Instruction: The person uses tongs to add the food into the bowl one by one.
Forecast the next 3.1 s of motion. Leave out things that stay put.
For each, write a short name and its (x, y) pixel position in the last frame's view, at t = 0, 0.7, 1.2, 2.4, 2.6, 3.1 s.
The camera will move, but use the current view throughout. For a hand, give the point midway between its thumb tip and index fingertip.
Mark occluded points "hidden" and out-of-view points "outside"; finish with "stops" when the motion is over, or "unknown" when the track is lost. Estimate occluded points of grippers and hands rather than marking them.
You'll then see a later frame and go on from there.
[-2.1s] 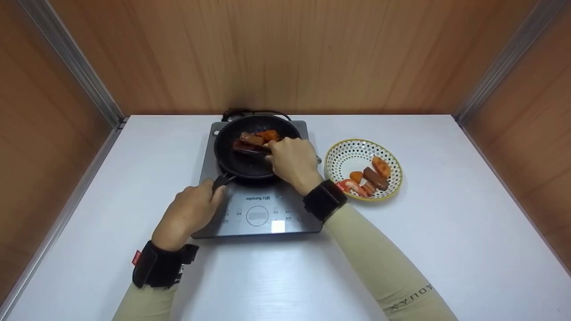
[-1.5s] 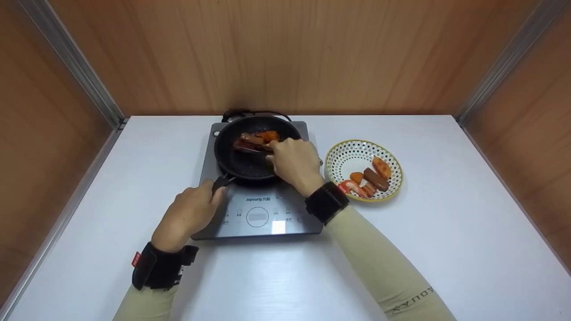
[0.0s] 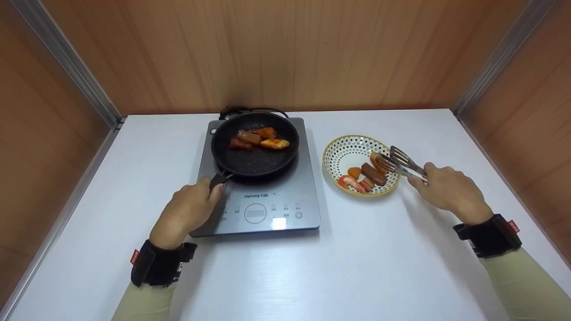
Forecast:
metal tongs: hidden (399, 166) (395, 164) (391, 163) (389, 158) (350, 146)
golden chicken wing: (378, 162) (378, 162) (373, 160) (366, 153) (362, 148) (320, 134)

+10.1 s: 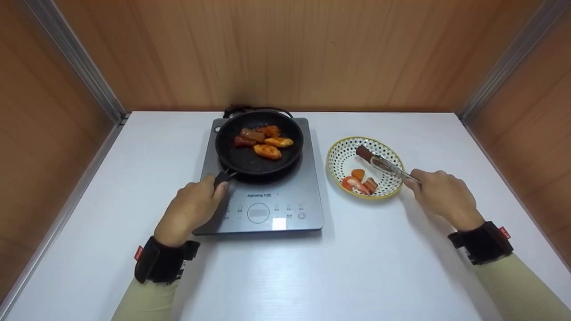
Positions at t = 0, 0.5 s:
metal tongs: (396, 169) (372, 158)
brown pork rib: (368, 155) (338, 141)
right hand: (405, 184) (385, 172)

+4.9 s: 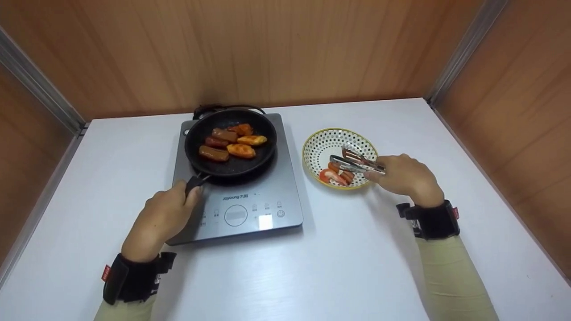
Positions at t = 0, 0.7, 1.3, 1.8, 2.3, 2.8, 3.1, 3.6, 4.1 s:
metal tongs: (360, 163) (359, 165) (358, 164) (359, 162) (361, 159) (356, 152) (344, 151) (293, 138) (279, 137)
small orange food chunk: (334, 167) (336, 165) (339, 161) (340, 160) (339, 156) (332, 145) (316, 142) (270, 137) (262, 139)
right hand: (365, 167) (363, 170) (363, 169) (364, 167) (365, 165) (362, 161) (349, 159) (306, 147) (292, 139)

